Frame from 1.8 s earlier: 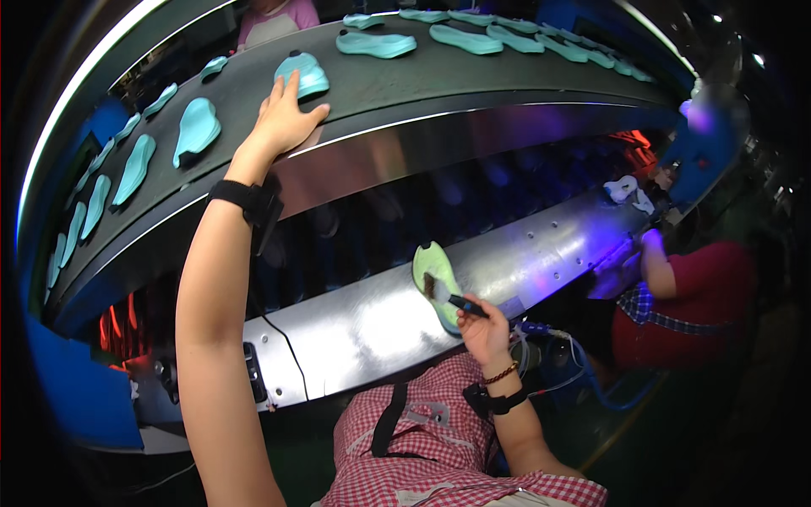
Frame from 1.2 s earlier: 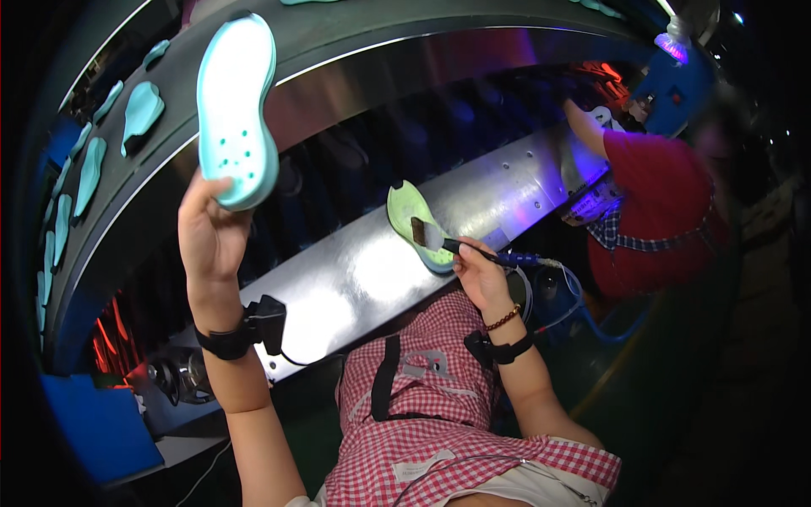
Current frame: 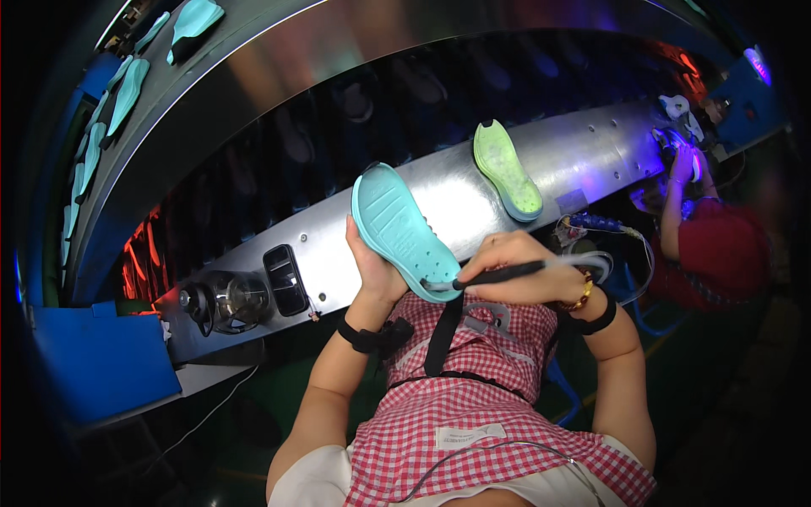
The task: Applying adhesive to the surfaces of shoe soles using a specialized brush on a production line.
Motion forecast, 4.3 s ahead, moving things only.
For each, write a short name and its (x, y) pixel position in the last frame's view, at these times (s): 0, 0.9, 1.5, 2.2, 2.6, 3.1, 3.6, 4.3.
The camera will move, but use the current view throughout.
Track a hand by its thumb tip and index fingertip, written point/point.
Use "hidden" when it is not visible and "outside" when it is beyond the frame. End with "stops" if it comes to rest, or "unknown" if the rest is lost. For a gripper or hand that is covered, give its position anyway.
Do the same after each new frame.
black-handled adhesive brush: (488, 276) (491, 281) (476, 272) (511, 281) (521, 287) (525, 288) (489, 309) (506, 263)
turquoise shoe sole: (404, 233) (365, 232) (383, 189) (456, 245) (435, 254) (394, 243) (390, 232) (376, 226)
left hand: (349, 217)/(404, 201) (293, 239)/(363, 188) (342, 225)/(397, 192) (414, 239)/(442, 241) (377, 242)/(412, 243) (330, 207)/(406, 201) (327, 219)/(395, 193) (297, 215)/(377, 168)
right hand: (473, 284)/(463, 271) (476, 301)/(461, 283) (467, 285)/(455, 270) (504, 309)/(485, 300) (520, 305)/(505, 291) (518, 303)/(512, 280) (476, 314)/(469, 301) (496, 280)/(487, 262)

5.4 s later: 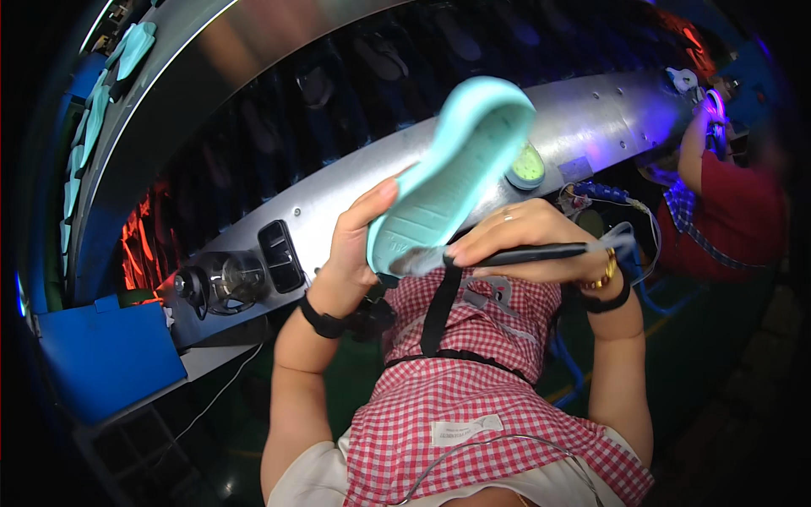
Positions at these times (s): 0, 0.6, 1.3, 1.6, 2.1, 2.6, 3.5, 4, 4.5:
black-handled adhesive brush: (488, 257) (532, 253) (516, 161) (492, 234) (536, 181) (541, 174) (545, 195) (523, 177) (510, 167)
turquoise shoe sole: (450, 177) (443, 225) (434, 204) (411, 195) outside outside stops
left hand: (387, 184)/(427, 173) (414, 209)/(436, 204) (402, 203)/(435, 198) (377, 198)/(402, 181) (134, 21)/outside outside outside outside outside
right hand: (484, 274)/(467, 262) (530, 260)/(506, 252) (506, 161)/(501, 148) (493, 237)/(482, 219) (548, 183)/(537, 170) (548, 178)/(541, 165) (549, 198)/(537, 186) (533, 178)/(517, 166) (518, 166)/(500, 159)

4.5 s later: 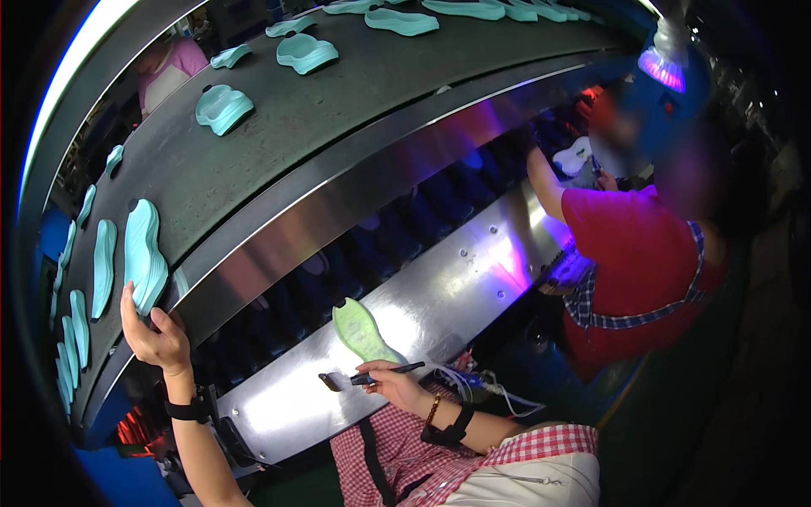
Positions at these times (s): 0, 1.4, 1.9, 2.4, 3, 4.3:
black-handled adhesive brush: (367, 376) (372, 387) (372, 367) (382, 369) (369, 393) (318, 457)
turquoise shoe sole: (144, 256) (162, 227) (151, 241) (167, 295) (236, 465) (306, 418)
left hand: (152, 305)/(125, 289) (182, 265)/(154, 248) (164, 278)/(131, 265) (159, 355)/(160, 330) (234, 484)/(234, 456) (262, 434)/(282, 407)
right hand: (373, 374)/(358, 371) (381, 387)/(373, 374) (376, 365)/(365, 357) (382, 370)/(374, 360) (370, 401)/(360, 386) (312, 464)/(300, 453)

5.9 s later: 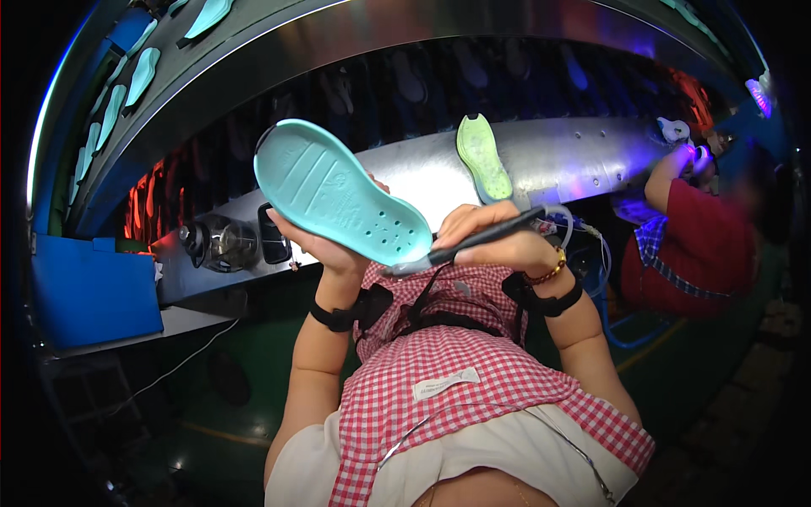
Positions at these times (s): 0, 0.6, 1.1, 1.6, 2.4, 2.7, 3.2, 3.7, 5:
black-handled adhesive brush: (466, 245) (468, 260) (490, 237) (499, 265) (451, 262) (464, 261) (459, 221) (452, 236) (494, 223)
turquoise shoe sole: (342, 196) (438, 189) (425, 237) (377, 228) (362, 224) (341, 213) (341, 192) (368, 156) (412, 219)
left hand: (269, 213)/(334, 155) (376, 192)/(415, 187) (380, 214)/(412, 220) (302, 205)/(361, 199) (299, 215)/(367, 174) (265, 218)/(339, 164) (265, 197)/(340, 147) (316, 188)/(368, 155) (381, 200)/(404, 202)
right hand: (453, 250)/(440, 233) (465, 277)/(446, 262) (494, 264)/(475, 249) (500, 279)/(488, 259) (435, 280)/(422, 265) (455, 273)/(439, 257) (456, 229)/(440, 220) (443, 246)/(424, 228) (491, 237)/(471, 227)

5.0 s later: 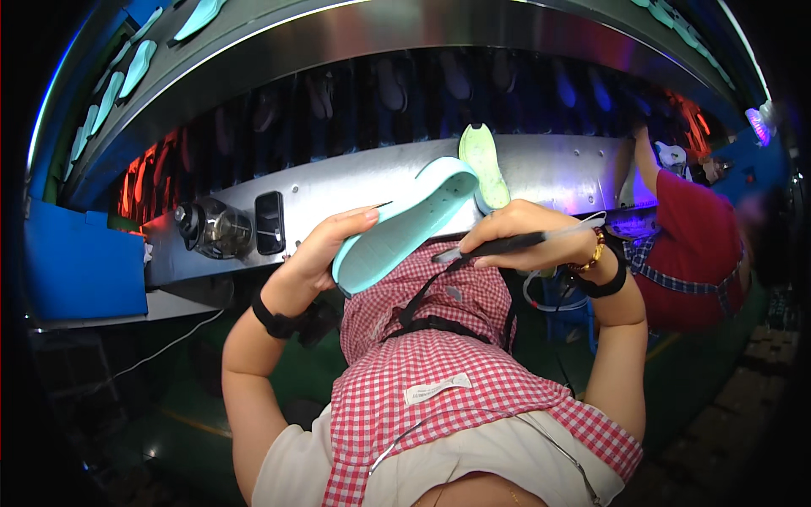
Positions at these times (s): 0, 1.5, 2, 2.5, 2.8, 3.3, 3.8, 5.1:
black-handled adhesive brush: (488, 247) (506, 199) (521, 210) (516, 207) (513, 193) (505, 199) (441, 169) (454, 214)
turquoise shoe sole: (405, 226) outside stops
turquoise shoe sole: hidden outside outside outside (353, 8) (362, 195) (417, 223) (406, 207)
left hand: (380, 215)/(401, 214) outside outside outside (308, 28)/(316, 18) (333, 182)/(377, 178) (359, 199)/(416, 182) (348, 171)/(401, 152)
right hand: (484, 260)/(465, 249) (510, 200)/(501, 189) (531, 210)/(522, 202) (521, 209)/(513, 197) (512, 199)/(510, 185) (514, 208)/(507, 190) (431, 175)/(424, 164) (448, 226)/(436, 211)

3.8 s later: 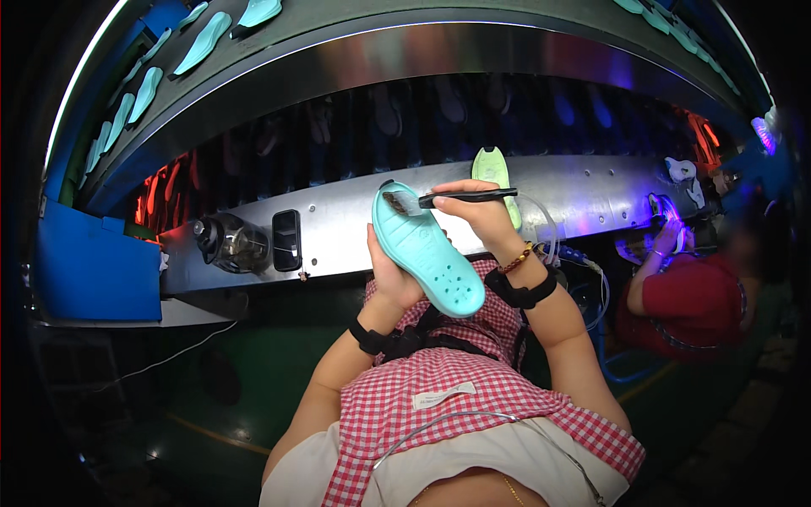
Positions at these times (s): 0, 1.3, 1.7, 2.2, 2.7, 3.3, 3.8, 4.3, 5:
black-handled adhesive brush: (450, 198) (461, 244) (467, 263) (455, 300) (452, 300) (460, 306) (469, 319) (475, 296) (434, 315)
turquoise shoe sole: (426, 250) (415, 235) (412, 246) (365, 243) (339, 242) (391, 213) (440, 276) (405, 279) (362, 249)
left hand: (370, 224)/(426, 208) (360, 199)/(411, 180) (353, 215)/(406, 189) (301, 239)/(370, 204) (265, 247)/(329, 196) (343, 240)/(395, 220) (407, 265)/(432, 264) (340, 280)/(383, 266) (298, 243)/(363, 210)
right hand: (440, 204)/(434, 192) (455, 255)/(444, 241) (474, 270)/(464, 253) (448, 315)/(432, 302) (443, 313)/(432, 299) (455, 320)/(439, 304) (475, 333)/(455, 326) (484, 310)/(467, 296) (425, 314)/(419, 308)

